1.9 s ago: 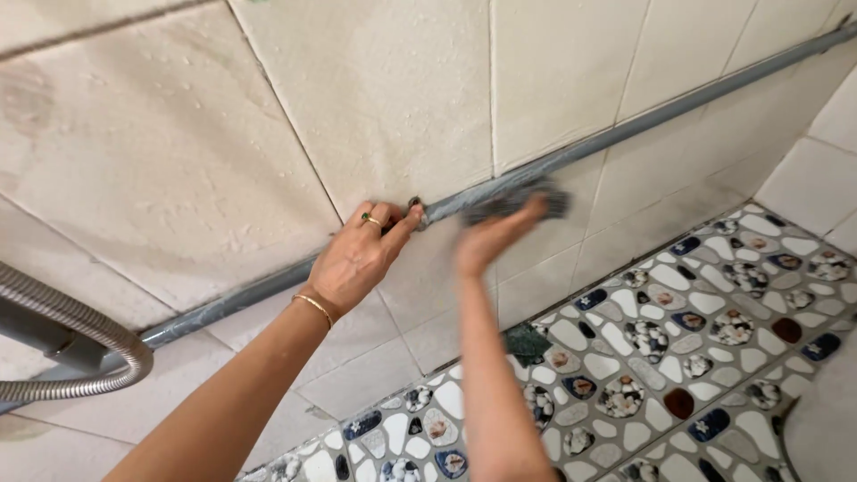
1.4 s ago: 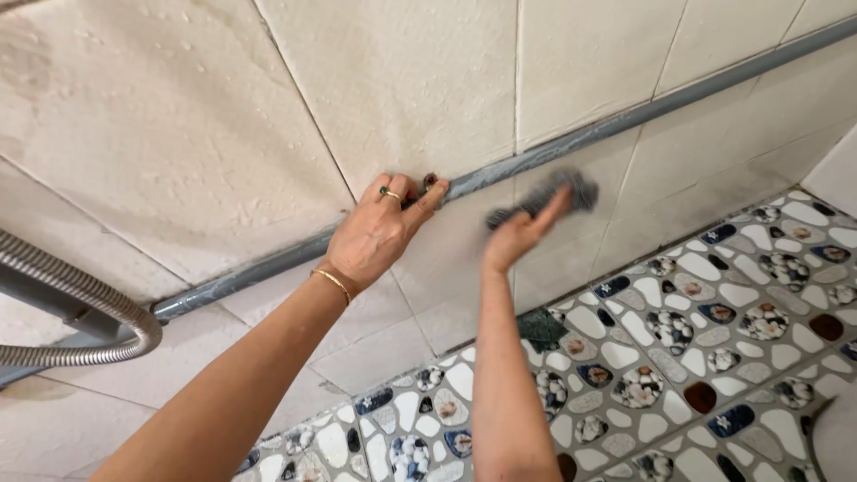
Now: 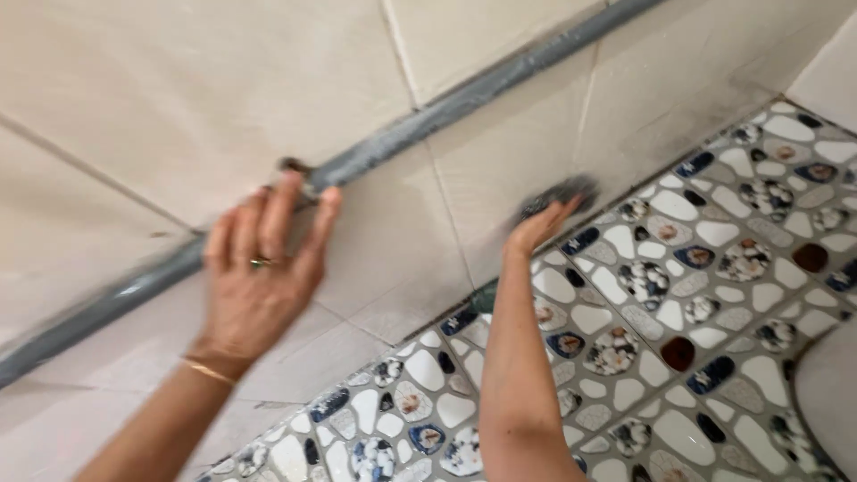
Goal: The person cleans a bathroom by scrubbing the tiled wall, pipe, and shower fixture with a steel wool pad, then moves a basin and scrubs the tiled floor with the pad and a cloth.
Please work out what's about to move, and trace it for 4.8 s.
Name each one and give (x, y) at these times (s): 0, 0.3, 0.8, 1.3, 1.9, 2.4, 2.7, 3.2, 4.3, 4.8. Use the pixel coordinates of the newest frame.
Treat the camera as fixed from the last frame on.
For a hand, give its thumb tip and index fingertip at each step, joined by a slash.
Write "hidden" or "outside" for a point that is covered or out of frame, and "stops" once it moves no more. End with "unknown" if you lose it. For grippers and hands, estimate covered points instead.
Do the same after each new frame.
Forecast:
gray steel wool pad: (560, 198) (503, 233) (447, 299) (445, 270) (549, 217) (513, 234) (387, 296) (457, 280) (355, 345) (358, 333)
left hand: (309, 234)/(332, 192) (311, 236)/(327, 197) (294, 227)/(336, 188) (303, 237)/(331, 188) (296, 237)/(327, 190) (307, 226)/(339, 179) (304, 224)/(345, 179) (297, 227)/(338, 184) (289, 221)/(332, 177) (292, 216)/(330, 173)
right hand: (552, 211)/(571, 203) (505, 237)/(532, 227) (455, 294)/(484, 282) (452, 266)/(488, 252) (543, 224)/(566, 219) (507, 245)/(530, 238) (390, 301)/(428, 283) (446, 287)/(470, 281) (368, 342)/(399, 330) (366, 332)/(395, 322)

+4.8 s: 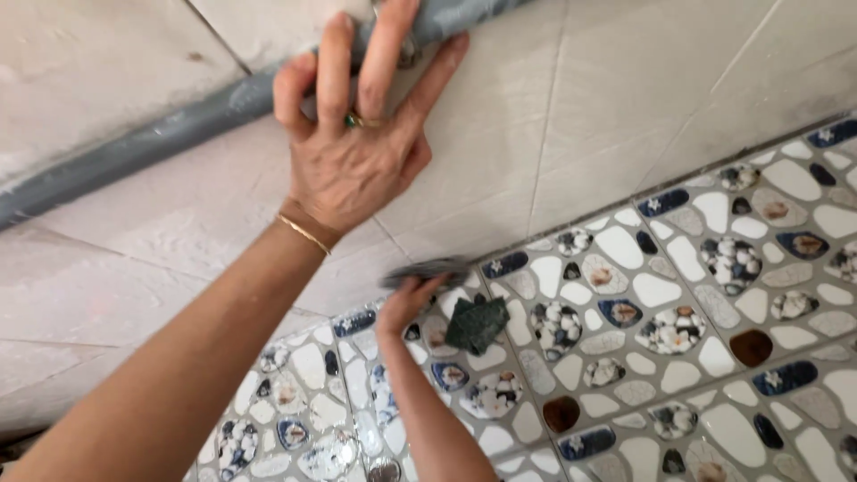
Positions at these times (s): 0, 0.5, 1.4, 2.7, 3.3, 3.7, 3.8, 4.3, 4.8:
gray steel wool pad: (426, 273) (506, 244) (443, 267) (503, 216) (523, 62) outside outside outside (308, 95)
left hand: (381, 128)/(437, 72) (401, 171)/(449, 119) (295, 321)/(311, 270) (356, 322)/(365, 271) (298, 364)/(296, 293) (147, 341)/(102, 252) (141, 320)/(115, 230) (135, 321)/(72, 224) (177, 346)/(72, 233)
right hand: (434, 274)/(465, 269) (498, 231)/(548, 227) (428, 261)/(477, 252) (487, 210)/(545, 201) (485, 118)/(549, 76) (434, 13)/outside outside (224, 22)/outside (318, 83)/outside

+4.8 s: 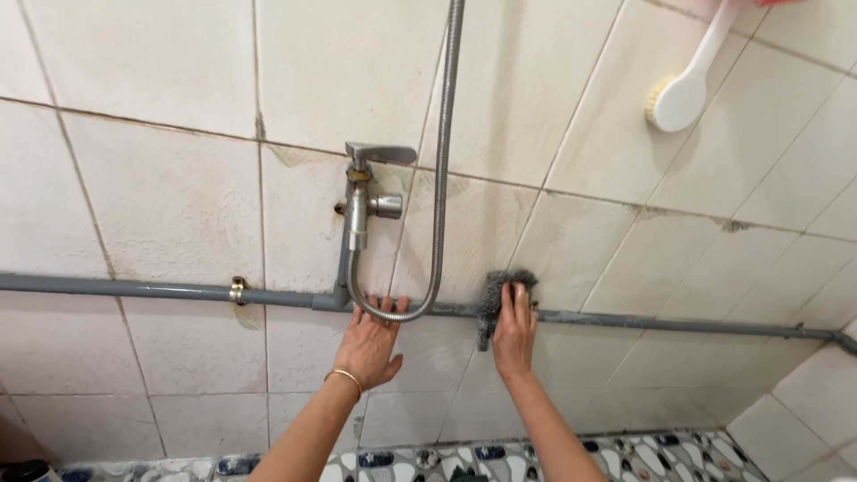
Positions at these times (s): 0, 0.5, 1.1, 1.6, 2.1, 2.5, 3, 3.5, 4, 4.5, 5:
gray steel wool pad: (505, 297) (485, 240) (518, 99) (457, 84) (443, 125) (415, 122) (393, 93) outside outside (551, 106) (468, 345)
chrome faucet lever: (382, 154) (382, 154) (382, 154) (382, 154) (382, 154) (382, 154) (382, 154) (382, 154) (382, 154) (382, 154) (405, 144)
left hand: (397, 358)/(402, 296) (364, 338)/(389, 290) (334, 283)/(350, 271) (369, 185)/(385, 172) (349, 183)/(376, 141) (314, 161)/(310, 82) (294, 185)/(290, 104) (310, 210)/(314, 139) (308, 204)/(315, 135) (327, 201)/(340, 139) (398, 163)/(407, 131)
right hand: (506, 295)/(514, 266) (489, 248)/(483, 221) (505, 149)/(504, 98) (469, 128)/(449, 94) (464, 128)/(426, 103) (444, 134)/(402, 102) (412, 92)/(367, 79) outside (455, 56)/outside (526, 148)/(545, 94) (485, 334)/(471, 318)

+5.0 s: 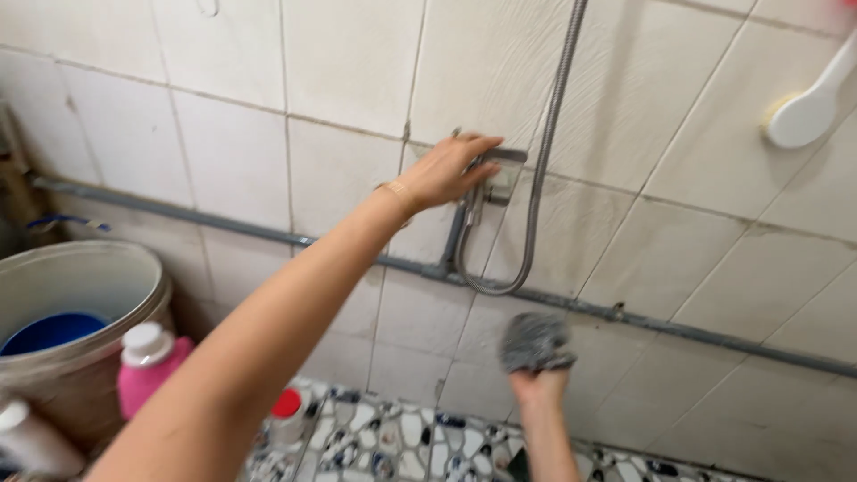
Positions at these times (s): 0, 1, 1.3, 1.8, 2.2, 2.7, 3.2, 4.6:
gray steel wool pad: (537, 343) (468, 303) (564, 304) (690, 145) (730, 80) (696, 122) (707, 124) (635, 209)
chrome faucet lever: (498, 154) (508, 139) (498, 160) stops
left hand: (490, 170)/(501, 144) (498, 136)/(516, 129) (428, 202)/(437, 170) (456, 298)/(442, 238) (437, 297)/(429, 258) (587, 273)/(598, 240) (563, 144)/(530, 73) (537, 152)/(518, 89)
right hand: (555, 335)/(543, 318) (489, 298)/(470, 280) (581, 291)/(565, 286) (664, 172)/(700, 129) (698, 123)/(740, 66) (667, 158)/(705, 108) (683, 160)/(722, 105) (616, 225)/(652, 188)

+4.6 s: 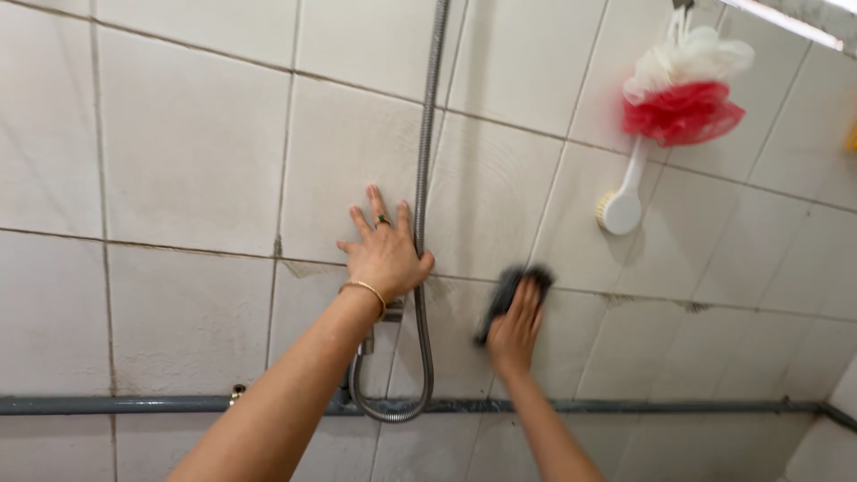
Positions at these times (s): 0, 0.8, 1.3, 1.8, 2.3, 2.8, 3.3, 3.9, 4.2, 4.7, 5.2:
gray steel wool pad: (517, 295) (516, 326) (578, 316) (589, 318) (555, 344) (494, 357) (444, 342) (419, 306) (420, 388) (323, 447) (343, 215)
left hand: (425, 257)/(399, 201) (464, 296)/(495, 249) (458, 320)/(509, 284) (452, 348)/(477, 315) (374, 456)/(390, 394) outside/(399, 411) outside/(395, 412) outside/(400, 423) (388, 475)/(381, 430) (305, 427)/(287, 419) (344, 202)/(342, 177)
right hand: (505, 310)/(525, 275) (506, 353)/(534, 319) (567, 337)/(598, 311) (555, 331)/(596, 314) (540, 365)/(544, 329) (502, 364)/(478, 339) (454, 356)/(429, 341) (422, 346)/(410, 328) (442, 415)/(418, 387) (353, 467)/(346, 421) (432, 360)/(417, 331)

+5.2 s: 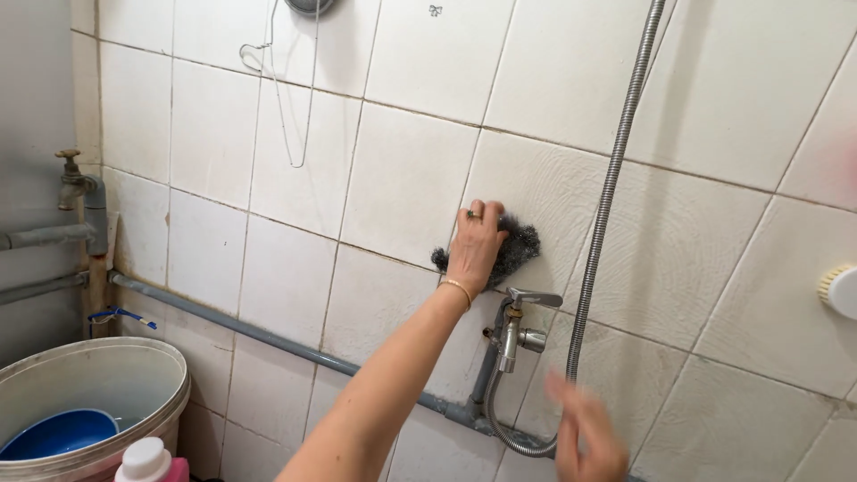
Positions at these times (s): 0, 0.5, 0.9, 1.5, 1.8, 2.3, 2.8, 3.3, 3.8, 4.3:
gray steel wool pad: (498, 249) (491, 165) (479, 152) (462, 227) (458, 170) (448, 367) (441, 340) (440, 329) (454, 345) (450, 361)
left hand: (501, 238)/(503, 217) (492, 208)/(523, 172) (487, 195)/(515, 157) (477, 252)/(499, 221) (477, 206)/(498, 173) (446, 382)/(487, 362) (428, 359)/(479, 346) (426, 354)/(478, 337) (459, 360)/(486, 326) (464, 363)/(477, 348)
right hand: (558, 399)/(546, 365) (546, 246)/(545, 214) (554, 255)/(545, 217) (564, 272)/(544, 228) (571, 281)/(535, 233) outside (567, 355)/(564, 341) (556, 342)/(562, 310) outside (489, 452)/(488, 403)

